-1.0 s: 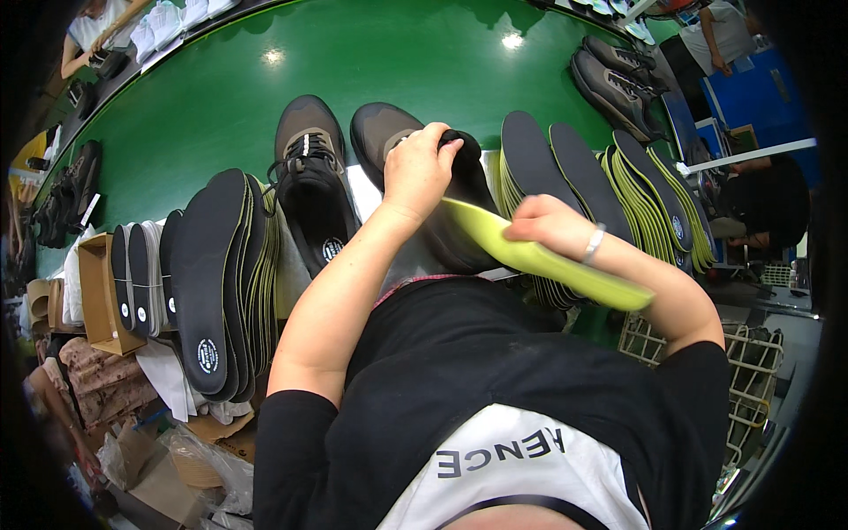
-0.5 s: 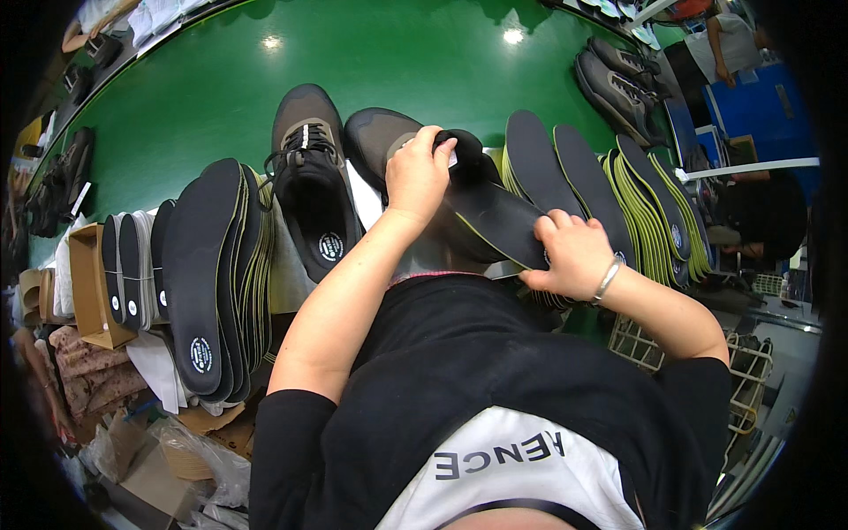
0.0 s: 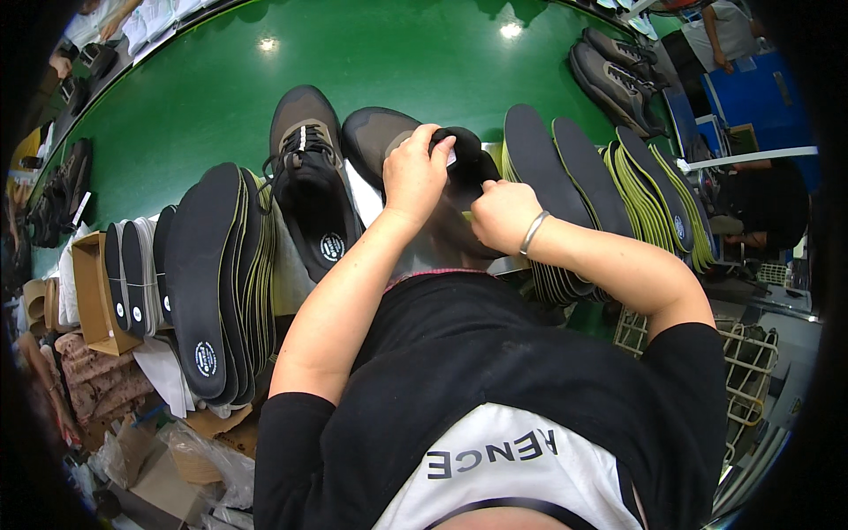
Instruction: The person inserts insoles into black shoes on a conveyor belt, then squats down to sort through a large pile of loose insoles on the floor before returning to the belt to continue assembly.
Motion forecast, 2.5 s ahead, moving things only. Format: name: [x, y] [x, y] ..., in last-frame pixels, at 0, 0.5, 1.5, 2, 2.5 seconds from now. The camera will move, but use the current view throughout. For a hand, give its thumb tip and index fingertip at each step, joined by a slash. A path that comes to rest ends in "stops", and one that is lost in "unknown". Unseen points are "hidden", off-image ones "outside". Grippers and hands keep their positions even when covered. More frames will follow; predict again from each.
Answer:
right hand: [479, 220]/[489, 214] [475, 209]/[477, 203] [516, 257]/[512, 239] [470, 244]/[447, 196] [470, 184]/[484, 169]

